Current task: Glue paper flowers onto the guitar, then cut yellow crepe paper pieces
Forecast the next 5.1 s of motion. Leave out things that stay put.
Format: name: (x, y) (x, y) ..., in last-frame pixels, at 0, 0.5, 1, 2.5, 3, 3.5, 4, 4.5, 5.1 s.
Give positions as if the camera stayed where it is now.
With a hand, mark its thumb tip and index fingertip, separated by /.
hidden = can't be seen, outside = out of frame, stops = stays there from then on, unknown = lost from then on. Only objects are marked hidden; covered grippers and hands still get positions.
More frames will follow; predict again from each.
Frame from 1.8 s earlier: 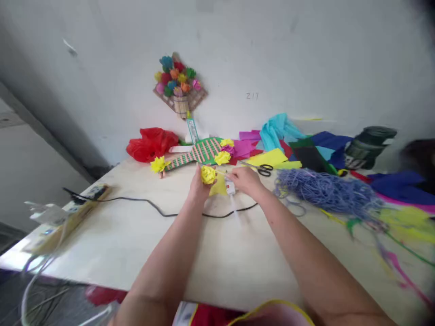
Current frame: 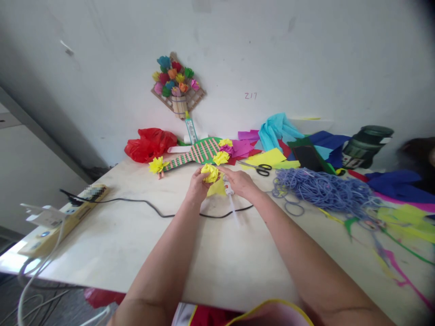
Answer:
yellow crepe paper flower: (211, 174) (213, 174) (212, 175) (214, 178) (215, 179) (214, 176) (207, 173) (208, 173) (217, 181)
left hand: (210, 174)/(208, 168) (213, 174)/(212, 169) (212, 174)/(211, 169) (214, 178)/(214, 172) (215, 179)/(215, 173) (213, 176)/(212, 171) (207, 173)/(205, 168) (207, 173)/(205, 166) (211, 173)/(217, 168)
right hand: (229, 177)/(219, 165) (227, 176)/(220, 167) (230, 179)/(220, 167) (230, 178)/(219, 169) (229, 179)/(219, 169) (228, 177)/(223, 170) (251, 172)/(250, 173) (251, 173)/(250, 168) (219, 181)/(218, 173)

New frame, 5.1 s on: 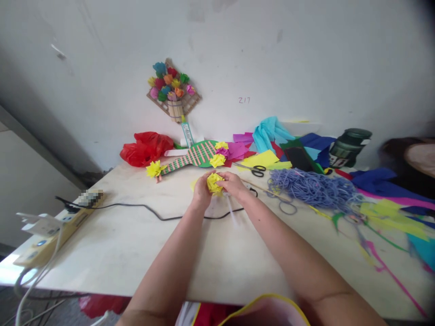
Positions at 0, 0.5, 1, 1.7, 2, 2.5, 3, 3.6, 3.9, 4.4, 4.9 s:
yellow crepe paper flower: (215, 183) (222, 178) (226, 173) (226, 173) (224, 173) (238, 158) (233, 166) (233, 171) (231, 171) (230, 170) (251, 165)
green craft guitar with flowers: (198, 156) (198, 156) (198, 154) (198, 153) (192, 150) (193, 165) (197, 170) stops
left hand: (209, 176)/(214, 171) (193, 173)/(190, 171) (190, 164)/(190, 162) (188, 156)/(189, 157) (182, 159)/(185, 158) (174, 165)/(178, 162) (181, 163)/(186, 161) stops
right hand: (216, 183)/(215, 176) (226, 177)/(224, 171) (229, 174)/(227, 168) (229, 173)/(228, 167) (227, 174)/(225, 166) (243, 159)/(240, 151) (235, 166)/(233, 159) (234, 170)/(230, 162) (232, 171)/(230, 161) (230, 169)/(229, 166) (251, 165)/(253, 160)

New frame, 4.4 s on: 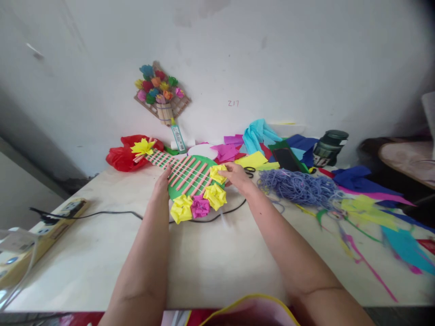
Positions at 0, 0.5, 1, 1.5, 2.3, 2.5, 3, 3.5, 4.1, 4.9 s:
yellow crepe paper flower: (218, 173) (239, 167) (237, 181) stops
green craft guitar with flowers: (186, 174) (188, 175) (190, 175) (193, 177) (205, 160) (209, 158) (200, 162) (186, 161) (174, 162) (171, 158)
white hot glue gun: (218, 191) (218, 191) (218, 191) (218, 191) (218, 191) (218, 191) (218, 191) (218, 191) (217, 191) (233, 166)
left hand: (171, 165)/(177, 164) (170, 165)/(176, 163) (173, 165)/(178, 163) (178, 165)/(184, 163) (173, 161)/(187, 165) (179, 167)/(187, 168) (180, 170)/(183, 166) (168, 175)/(170, 170) (162, 177)/(164, 173) (158, 174)/(162, 170)
right hand: (219, 172)/(218, 169) (240, 167)/(242, 162) (238, 167)/(239, 164) (218, 172)/(218, 177) (234, 160)/(226, 164) (236, 159)/(228, 162) (228, 162)/(223, 168) (226, 176)/(224, 169) (223, 194)/(222, 186) (232, 173)/(234, 170)

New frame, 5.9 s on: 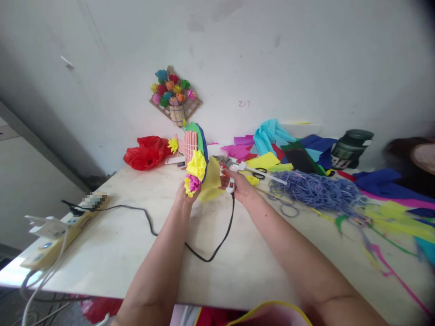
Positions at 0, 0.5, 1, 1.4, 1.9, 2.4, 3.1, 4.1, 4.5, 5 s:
green craft guitar with flowers: (192, 149) (203, 161) (198, 159) stops
white hot glue gun: (232, 168) (255, 158) (251, 155) (245, 162) (243, 163) stops
left hand: (193, 174)/(194, 169) (191, 174)/(194, 172) (185, 172)/(187, 170) (183, 171)/(184, 170) stops
right hand: (225, 170)/(224, 172) (243, 161)/(243, 163) (243, 162)/(246, 168) (239, 171)/(243, 174) (237, 172)/(244, 175) stops

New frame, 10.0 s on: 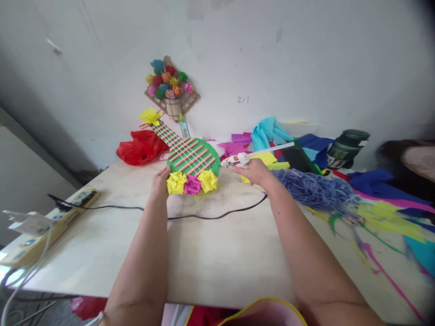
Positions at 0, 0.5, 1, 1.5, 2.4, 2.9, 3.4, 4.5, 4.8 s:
yellow crepe paper flower: (245, 179) (245, 179) (245, 179) (245, 179) (245, 179) hidden hidden (250, 178) (249, 171)
green craft guitar with flowers: (188, 155) (187, 155) (189, 156) (187, 156) (180, 153) (175, 150) (188, 152) (194, 156) (193, 156)
white hot glue gun: (237, 160) (237, 161) (234, 162) (234, 163) (240, 160) (224, 181) (228, 187) stops
left hand: (173, 167)/(175, 165) (173, 168)/(175, 164) (174, 167)/(176, 164) (172, 167)/(174, 164) (166, 167)/(168, 164) (162, 166)/(165, 162) (173, 166)/(175, 163) (178, 167)/(180, 165) (178, 167)/(180, 164)
right hand: (231, 168)/(234, 169) (231, 169)/(236, 172) (229, 169)/(236, 172) (228, 172)/(234, 173) (233, 166)/(238, 167) (227, 185)/(230, 181) (236, 179)/(235, 176) (249, 178)/(248, 175) (251, 171)/(250, 170)

